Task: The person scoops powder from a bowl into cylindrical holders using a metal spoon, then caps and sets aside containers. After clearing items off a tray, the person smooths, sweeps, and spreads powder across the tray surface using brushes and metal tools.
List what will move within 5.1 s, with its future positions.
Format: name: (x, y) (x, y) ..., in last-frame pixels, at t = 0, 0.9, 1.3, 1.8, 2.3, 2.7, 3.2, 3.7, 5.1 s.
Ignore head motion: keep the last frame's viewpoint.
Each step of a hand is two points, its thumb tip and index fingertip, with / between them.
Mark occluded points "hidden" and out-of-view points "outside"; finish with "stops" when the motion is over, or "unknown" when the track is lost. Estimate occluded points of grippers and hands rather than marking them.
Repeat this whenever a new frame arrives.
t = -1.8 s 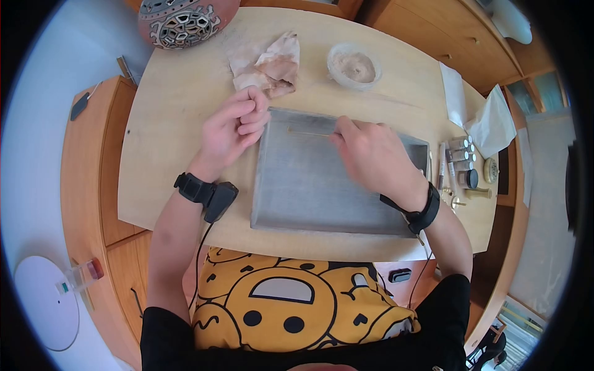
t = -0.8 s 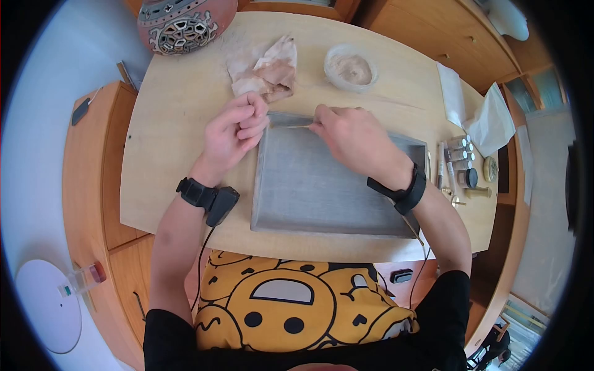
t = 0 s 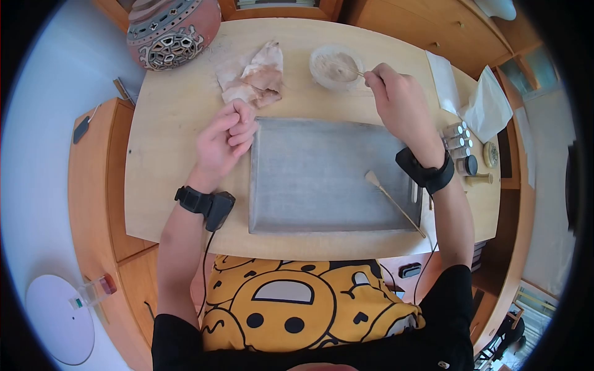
thin brass spatula: (358, 74) (293, 134) (293, 137) (295, 139) (296, 138) (360, 82) (322, 131) (295, 138) (293, 129)
right hand: (368, 77)/(377, 83) (316, 139)/(315, 132) (309, 143)/(317, 136) (307, 145)/(319, 139) (314, 146)/(326, 140) (366, 85)/(373, 84) (343, 132)/(343, 119) (307, 142)/(317, 139) (305, 127)/(316, 123)

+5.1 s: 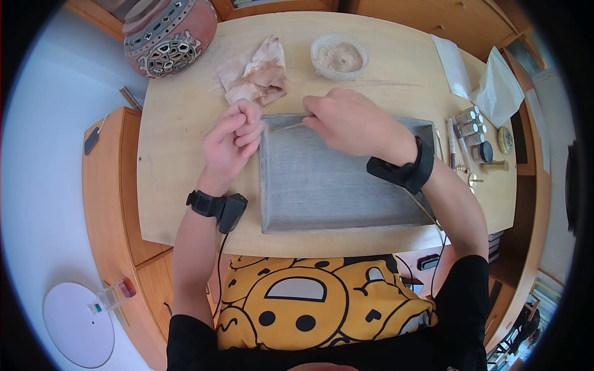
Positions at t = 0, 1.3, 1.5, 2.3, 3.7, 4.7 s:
thin brass spatula: (297, 125) (301, 138) stops
right hand: (310, 122)/(321, 117) (313, 142)/(324, 134) stops

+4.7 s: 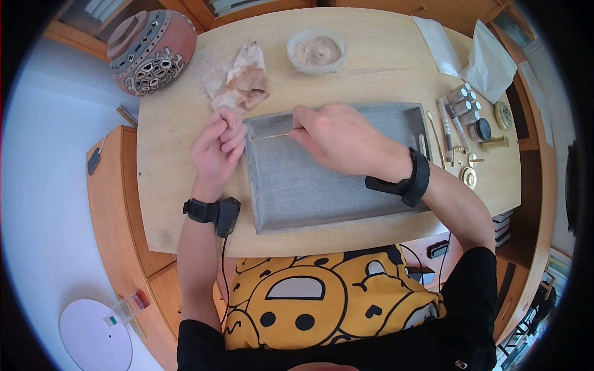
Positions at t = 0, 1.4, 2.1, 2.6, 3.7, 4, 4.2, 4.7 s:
thin brass spatula: (283, 135) (281, 124) (276, 118) (337, 57) (478, 116) (487, 174) (490, 194) (488, 189)
right hand: (297, 136)/(310, 129) (295, 120)/(309, 118) (290, 112)/(303, 105) (352, 62)/(361, 65) (479, 134)/(481, 134) (479, 185)/(478, 186) (477, 201)/(477, 203) (486, 198)/(491, 194)

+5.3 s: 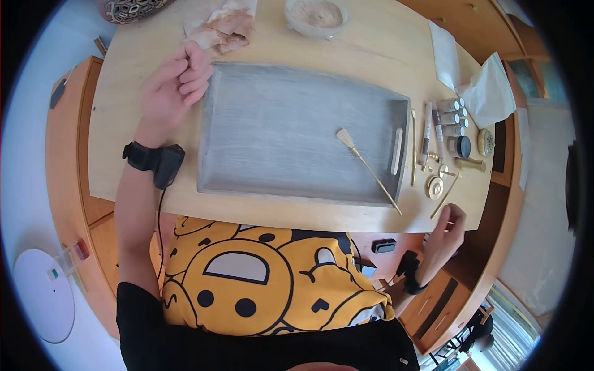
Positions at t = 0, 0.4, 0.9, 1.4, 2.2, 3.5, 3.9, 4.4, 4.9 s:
brass-handled brush: (370, 171) (370, 170) (367, 154) (376, 141) (376, 128) (279, 120) (243, 126) (294, 136) (257, 143)
right hand: (447, 208)/(450, 206) (393, 214)/(403, 195) (401, 177)/(402, 169) (378, 154)/(381, 144) (380, 145)/(383, 140) (282, 143)/(289, 128) (260, 154)/(261, 136) (293, 164)/(296, 148) (261, 165)/(267, 148)

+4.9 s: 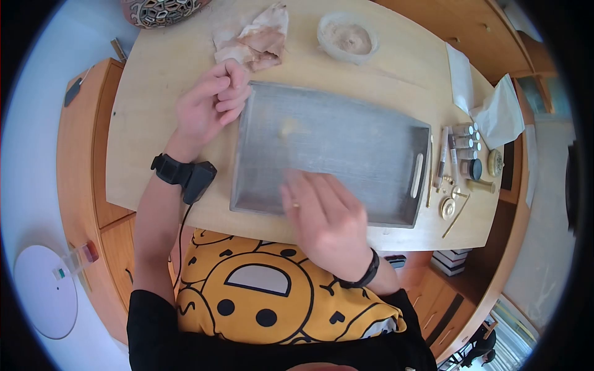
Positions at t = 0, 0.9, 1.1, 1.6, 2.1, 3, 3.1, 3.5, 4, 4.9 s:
brass-handled brush: (291, 167) (284, 105) (305, 91) (300, 97) (299, 77) (277, 157) (261, 165) (268, 122) (274, 152) (291, 137)
right hand: (293, 186)/(300, 171) (292, 77)/(296, 98) (324, 51)/(319, 80) (312, 68)/(312, 87) (314, 62)/(310, 77) (284, 118)/(289, 138) (264, 143)/(274, 160) (270, 120)/(278, 137) (284, 109)/(287, 132) (295, 118)/(298, 138)

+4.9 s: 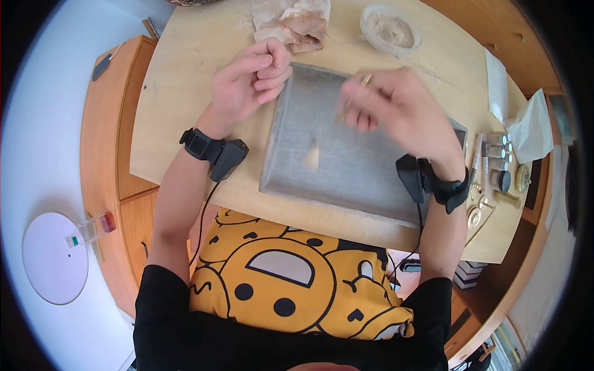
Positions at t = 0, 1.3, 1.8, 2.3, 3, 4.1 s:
brass-handled brush: (335, 122) (393, 146) (386, 86) (412, 102) (420, 133) (465, 158)
right hand: (341, 103)/(341, 124) (390, 102)/(397, 129) (388, 69)/(392, 93) (432, 59)/(428, 89) (423, 115)/(435, 128) (485, 165)/(477, 162)

